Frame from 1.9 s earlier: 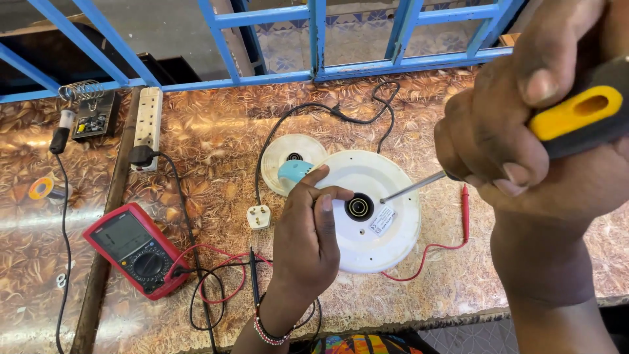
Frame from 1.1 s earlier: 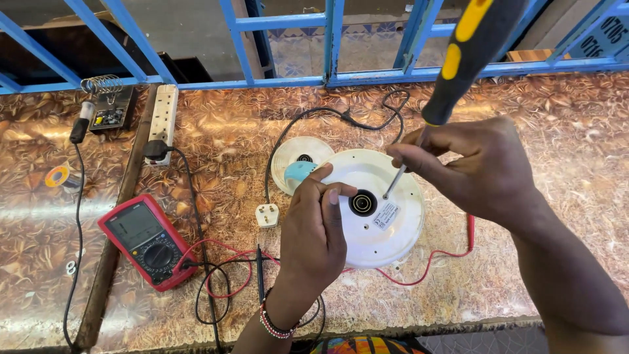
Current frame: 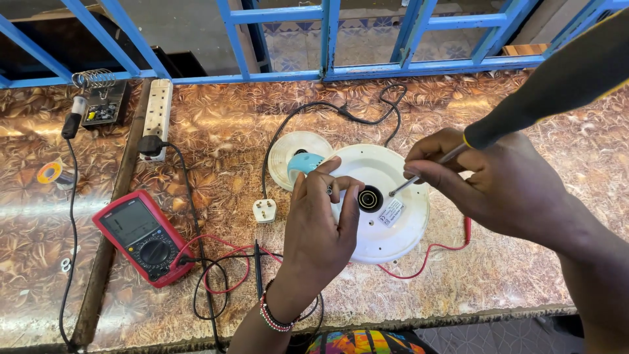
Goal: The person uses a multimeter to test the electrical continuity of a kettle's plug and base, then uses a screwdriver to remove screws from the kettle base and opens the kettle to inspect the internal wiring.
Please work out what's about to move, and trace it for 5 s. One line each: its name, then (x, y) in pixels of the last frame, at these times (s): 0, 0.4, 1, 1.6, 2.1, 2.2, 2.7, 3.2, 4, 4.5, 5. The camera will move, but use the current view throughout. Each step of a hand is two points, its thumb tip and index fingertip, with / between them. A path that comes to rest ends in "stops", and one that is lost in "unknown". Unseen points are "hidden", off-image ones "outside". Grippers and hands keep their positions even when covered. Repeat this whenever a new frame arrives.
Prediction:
black and yellow screwdriver: (486, 130) (506, 137) (503, 132) (570, 133) (512, 109) (410, 128) (303, 172) (284, 174) (286, 179) (283, 184) (324, 163)
blue electric kettle: (364, 202) (364, 200) (368, 210) (386, 217) (379, 214) (375, 212) (353, 216) (339, 214) (341, 215) (342, 216) (341, 221)
white kettle bottom cover: (371, 203) (370, 200) (374, 213) (393, 222) (386, 217) (382, 215) (375, 211) (357, 208) (361, 212) (359, 218) (350, 221)
small metal screw: (391, 194) (392, 191) (396, 207) (384, 207) hidden hidden hidden hidden hidden hidden hidden
left hand: (353, 192)/(343, 194) (343, 188)/(351, 184) (372, 214)/(346, 194) (398, 221)/(364, 199) (376, 204)/(358, 195) (367, 201)/(352, 201) (163, 275)/(162, 279) (41, 273)/(63, 270) (65, 243)/(78, 240) (60, 259)/(59, 228) (364, 297)/(333, 235)
right hand: (411, 173)/(413, 172) (424, 175)/(417, 179) (428, 174)/(406, 184) (441, 170)/(422, 167) (443, 135)/(427, 130) (405, 144)/(391, 141) (348, 173)/(339, 154) (331, 172)/(323, 152) (333, 180)/(330, 153) (332, 187)/(327, 160) (368, 177)/(358, 148)

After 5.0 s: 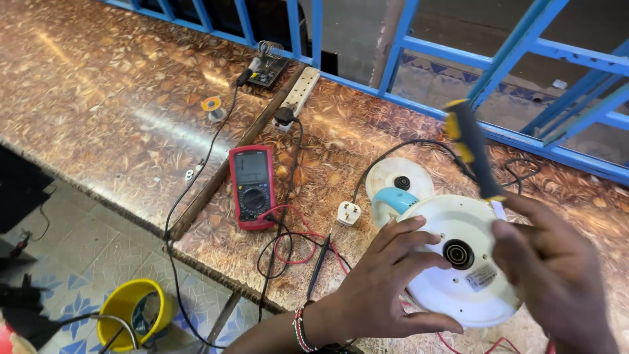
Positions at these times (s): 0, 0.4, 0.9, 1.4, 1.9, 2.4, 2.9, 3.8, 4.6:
black and yellow screwdriver: (492, 194) (544, 272) (548, 259) stops
blue electric kettle: (449, 254) (446, 231) (456, 237) (416, 253) (417, 265) (435, 263) (436, 268) (430, 254) (430, 252)
white kettle bottom cover: (459, 259) (434, 239) (432, 242) (390, 256) (367, 266) (376, 254) (349, 238) (322, 198) (311, 176)
left hand: (452, 331)/(444, 262) (455, 304)/(438, 259) (458, 309)/(441, 266) (415, 260)/(387, 189) (391, 256)/(384, 197) (403, 285)/(399, 201) (364, 246)/(369, 186) (312, 190)/(311, 178) (295, 176)/(286, 158)
right hand: (493, 229)/(491, 199) (534, 287)/(531, 274) (479, 298)/(506, 258) (412, 326)/(471, 249) (414, 308)/(465, 257) (421, 317)/(483, 272) (428, 322)/(487, 263) (433, 312)/(483, 256) (432, 311)/(483, 257)

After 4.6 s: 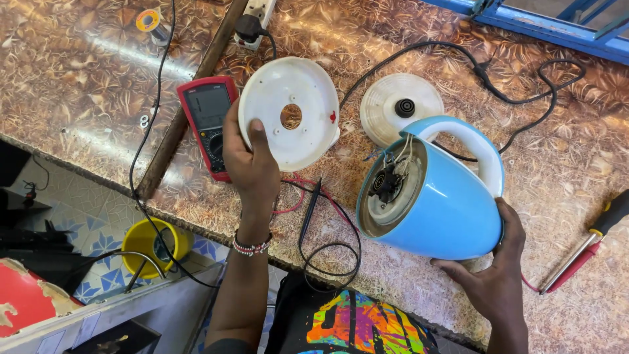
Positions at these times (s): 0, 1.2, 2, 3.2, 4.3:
blue electric kettle: (437, 200) (434, 216) (429, 207) (498, 196) (483, 220)
white kettle bottom cover: (290, 115) (307, 116) stops
left hand: (260, 126)/(246, 99) (400, 232)/(372, 186) (409, 197)/(428, 159) (500, 172)/(512, 150) (456, 209)/(499, 188)
right hand: (437, 266)/(503, 204) (448, 274)/(481, 235) (412, 268)/(438, 236) (513, 189)/(515, 193) (542, 247)/(531, 237)

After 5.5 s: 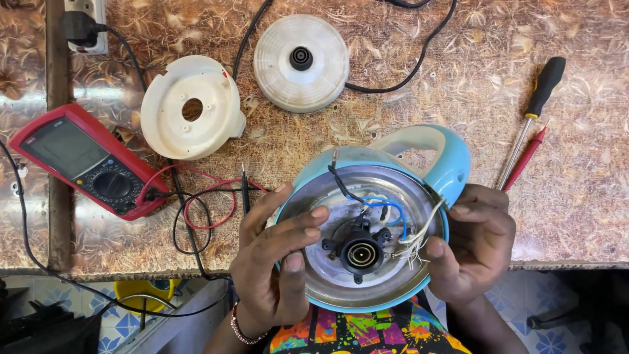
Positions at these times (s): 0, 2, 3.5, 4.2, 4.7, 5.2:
blue electric kettle: (366, 224) (370, 182) (361, 284) (379, 260) (389, 252) (365, 288)
black multimeter probe: (246, 195) (242, 214) (291, 275) (270, 232) (271, 227) (268, 275)
red multimeter probe: (525, 158) (525, 158) (525, 158) (525, 158) (515, 204) (623, 269)
left hand: (296, 258)/(314, 235) (223, 240)/(241, 227) (322, 306)/(346, 249) (316, 240)/(333, 205) (324, 232)/(329, 200) (298, 292)/(324, 262)
right hand: (436, 240)/(462, 214) (420, 148)/(409, 119) (418, 228)/(402, 167) (543, 186)/(531, 152) (527, 206)/(521, 194) outside

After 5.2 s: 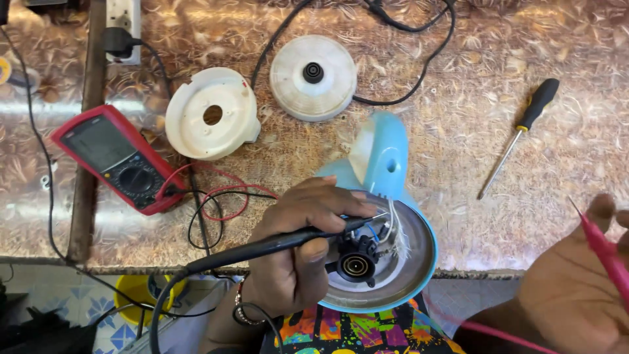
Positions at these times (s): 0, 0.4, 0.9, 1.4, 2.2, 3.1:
blue electric kettle: (371, 241) (374, 250) (367, 244) (369, 235) (357, 224) (351, 214)
black multimeter probe: (285, 241) (297, 242) (276, 234) (310, 247) (288, 245) (284, 247)
red multimeter probe: (605, 254) (430, 280) (466, 256) (462, 228) (445, 273) (424, 266)
left hand: (316, 238)/(336, 224) (334, 241)/(351, 218) (315, 235)/(332, 214) (357, 247)/(367, 229) (325, 231)/(333, 218) (324, 221)/(331, 213)
right hand: outside/(627, 272) (457, 311)/(421, 253) (447, 272)/(442, 234) (447, 235)/(469, 179) (437, 284)/(413, 242) (440, 290)/(405, 255)

